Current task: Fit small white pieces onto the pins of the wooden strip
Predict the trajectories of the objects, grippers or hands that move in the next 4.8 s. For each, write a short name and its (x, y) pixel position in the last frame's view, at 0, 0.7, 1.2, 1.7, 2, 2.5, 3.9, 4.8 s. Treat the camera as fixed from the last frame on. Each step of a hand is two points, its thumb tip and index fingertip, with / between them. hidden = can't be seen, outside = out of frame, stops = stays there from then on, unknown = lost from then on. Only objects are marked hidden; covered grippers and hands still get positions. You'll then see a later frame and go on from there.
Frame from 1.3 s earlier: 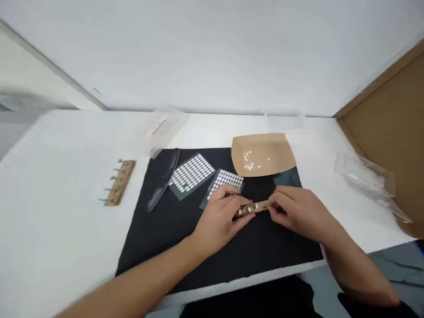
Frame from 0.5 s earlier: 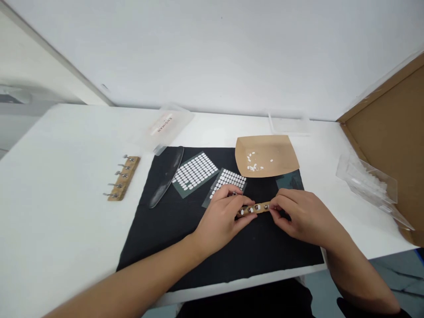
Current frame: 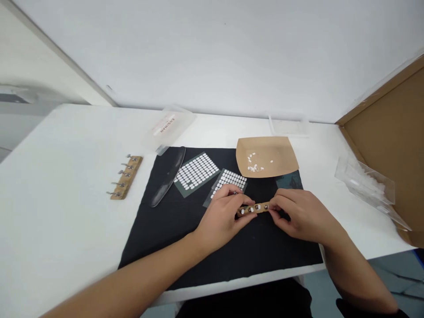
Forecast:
right hand: (275, 207)/(274, 211) (273, 206)/(273, 210) (271, 207)/(273, 209) (271, 206)/(273, 210) (271, 206)/(274, 211) (269, 211)/(271, 209) (271, 206)/(266, 206) (269, 207)/(265, 208)

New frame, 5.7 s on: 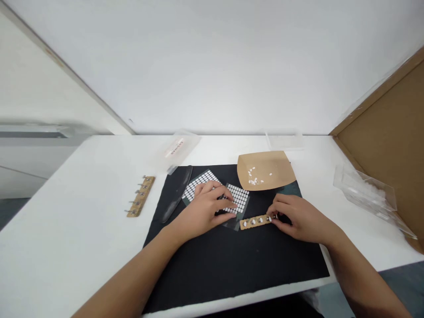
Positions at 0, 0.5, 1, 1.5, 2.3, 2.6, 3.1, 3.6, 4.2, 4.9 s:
wooden strip with white-tipped pins: (258, 221) (258, 221) (258, 221) (267, 219) stops
small white piece: hidden hidden hidden (250, 206) (285, 211) (286, 213) (279, 213) (278, 214) (278, 214) hidden
left hand: (234, 214)/(236, 209) (237, 210)/(235, 214) (237, 206)/(236, 208) (245, 205)/(248, 207) (285, 211)/(285, 216) (276, 215)/(284, 212) (274, 219)/(276, 207) (274, 216)/(277, 210) (275, 216)/(277, 213) (275, 215)/(276, 215)
right hand: (276, 219)/(270, 219) (275, 219)/(270, 218) (275, 219)/(270, 217) (278, 220)/(276, 210) (289, 215)/(291, 215) (293, 215)/(290, 217) (285, 215)/(283, 218) (284, 215)/(282, 217) stops

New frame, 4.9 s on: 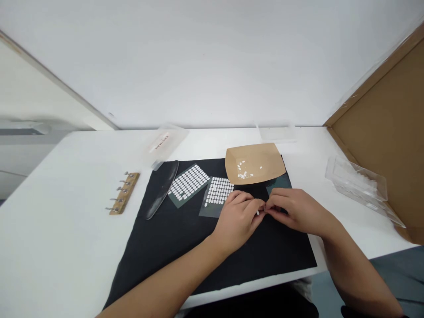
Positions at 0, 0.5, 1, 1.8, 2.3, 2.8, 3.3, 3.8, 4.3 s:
wooden strip with white-tipped pins: (257, 214) (257, 213) (258, 213) (257, 213) (257, 214) (250, 216) (249, 216) (248, 217) (240, 224)
left hand: (263, 209)/(264, 209) (262, 208)/(263, 208) (260, 209)/(262, 208) (261, 211)/(263, 208) (261, 212)/(260, 209) (246, 225)/(249, 207) (234, 221)/(236, 218) (233, 218)/(234, 222) (244, 217)/(243, 214)
right hand: (269, 210)/(268, 212) (268, 210)/(270, 214) (267, 211)/(269, 214) (267, 208)/(265, 212) (268, 208)/(265, 213) (270, 207)/(265, 209) (269, 210)/(265, 208) (270, 208)/(264, 210) (259, 207)/(255, 199)

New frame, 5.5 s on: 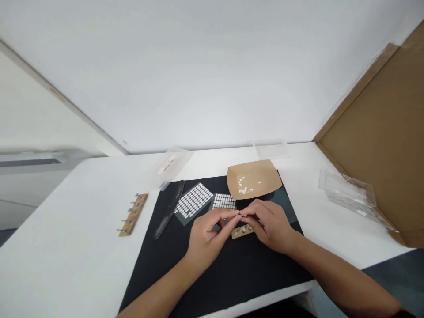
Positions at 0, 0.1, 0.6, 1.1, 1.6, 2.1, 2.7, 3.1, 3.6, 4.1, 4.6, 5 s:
metal pin with white tip: (242, 215) (242, 215) (242, 219) (241, 221) (241, 222) (240, 219) (237, 225) (239, 227) (241, 228) (242, 233) (245, 228) (245, 228)
left hand: (237, 216)/(239, 216) (237, 218)/(241, 215) (239, 220)/(244, 220) (237, 221)/(243, 222) (238, 220)/(239, 220) (235, 220)/(241, 220) (233, 224)/(235, 226) (237, 225)/(238, 228) (241, 230)/(240, 231) (238, 236)/(241, 235) (239, 233)/(247, 229) (240, 230)/(245, 230)
right hand: (243, 219)/(241, 216) (245, 218)/(243, 216) (246, 222)/(245, 222) (243, 222)/(244, 224) (245, 223)/(244, 225) (242, 221)/(243, 222) (240, 225)/(246, 230) (242, 230)/(241, 234) (244, 229)/(246, 233) (245, 232)/(246, 235) (249, 228)/(252, 245) (247, 227)/(255, 248)

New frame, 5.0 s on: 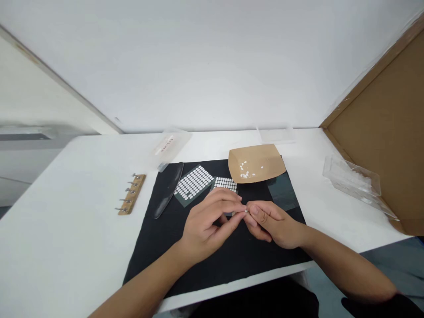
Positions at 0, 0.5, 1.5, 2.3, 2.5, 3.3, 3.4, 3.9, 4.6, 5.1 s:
right hand: (249, 209)/(256, 231) (247, 216)/(250, 220) (243, 217)/(249, 227) (244, 216)/(253, 231) (246, 213)/(253, 231) (246, 220)/(252, 227) (247, 221)/(251, 227) (248, 218)/(250, 230) (249, 216)/(254, 231) (243, 222)/(249, 224)

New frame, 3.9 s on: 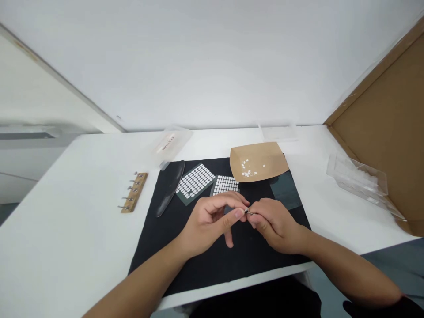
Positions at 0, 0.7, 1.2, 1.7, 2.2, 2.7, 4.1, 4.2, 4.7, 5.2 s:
left hand: (243, 211)/(248, 214) (245, 213)/(249, 212) (242, 215)/(248, 214) (244, 220)/(249, 216) (243, 220)/(245, 221) (243, 220)/(243, 215) (247, 215)/(245, 209) (248, 213)/(245, 209) (246, 211)/(245, 208) (247, 209)/(246, 205)
right hand: (250, 218)/(252, 229) (251, 216)/(256, 231) (245, 221)/(251, 224) (248, 211)/(253, 214) (248, 208)/(253, 210) (247, 207)/(252, 210) (249, 205)/(252, 208) (249, 205)/(252, 208) (250, 204)/(252, 207) (248, 206)/(247, 205)

